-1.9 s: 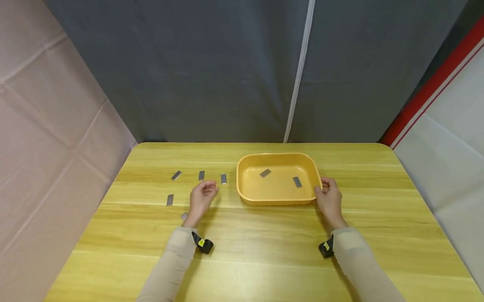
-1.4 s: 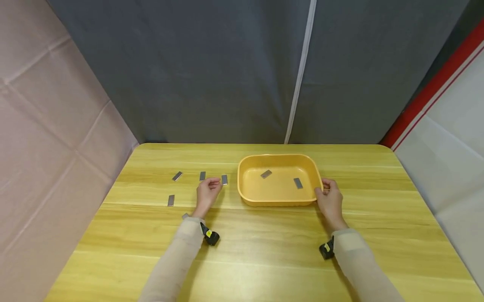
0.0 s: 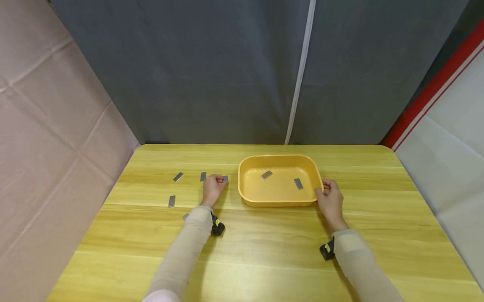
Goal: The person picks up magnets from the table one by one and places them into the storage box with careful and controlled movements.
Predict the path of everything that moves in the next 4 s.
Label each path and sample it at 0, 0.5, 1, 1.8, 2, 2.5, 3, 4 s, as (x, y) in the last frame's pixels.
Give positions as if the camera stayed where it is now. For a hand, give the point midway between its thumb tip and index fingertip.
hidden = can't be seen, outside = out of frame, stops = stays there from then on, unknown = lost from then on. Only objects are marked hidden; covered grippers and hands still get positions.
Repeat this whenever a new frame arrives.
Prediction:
small gray rectangular magnet: (225, 180) (227, 179) (227, 179) (227, 178) (227, 178) (226, 177) (227, 174) (233, 168)
left hand: (225, 181) (226, 181) (226, 183) (225, 181) (225, 181) (224, 180) (225, 176) (230, 171)

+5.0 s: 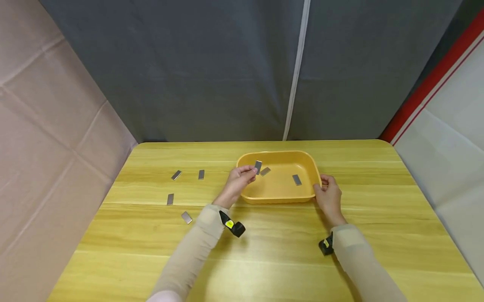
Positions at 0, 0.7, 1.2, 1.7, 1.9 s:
small gray rectangular magnet: (258, 167) (273, 171) (275, 172) (280, 177) (279, 177)
left hand: (257, 170) (272, 174) (275, 177) (279, 181) (279, 180)

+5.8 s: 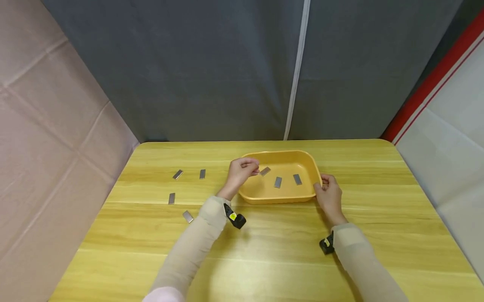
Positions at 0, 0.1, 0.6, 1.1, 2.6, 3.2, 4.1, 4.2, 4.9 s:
left hand: (258, 164) (255, 165) (244, 172) (236, 176) (184, 211) (184, 216) (187, 218) stops

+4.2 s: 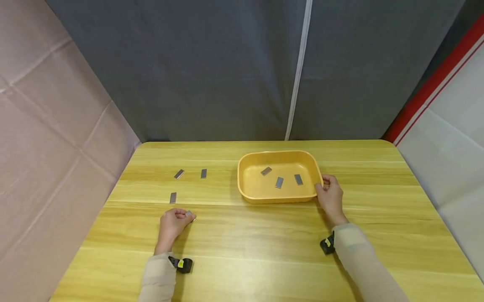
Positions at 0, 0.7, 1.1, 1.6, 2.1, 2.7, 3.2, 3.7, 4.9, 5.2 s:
small gray rectangular magnet: (191, 215) (192, 214) (194, 214) (193, 212) (192, 210) (203, 205) (221, 202) (238, 189) (255, 178) (256, 175)
left hand: (188, 217) (191, 218) (192, 218) (192, 218) (191, 215) (201, 211) (219, 207) (238, 196) (254, 181) (254, 178)

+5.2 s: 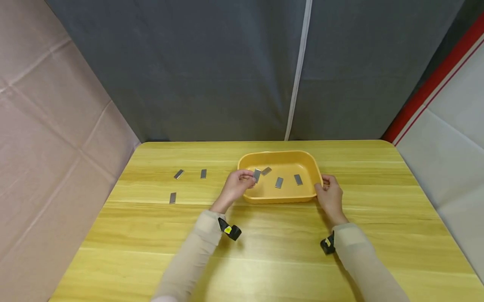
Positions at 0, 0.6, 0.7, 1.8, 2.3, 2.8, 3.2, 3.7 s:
small gray rectangular magnet: (256, 175) (258, 176) (259, 177) (257, 186) hidden hidden hidden hidden

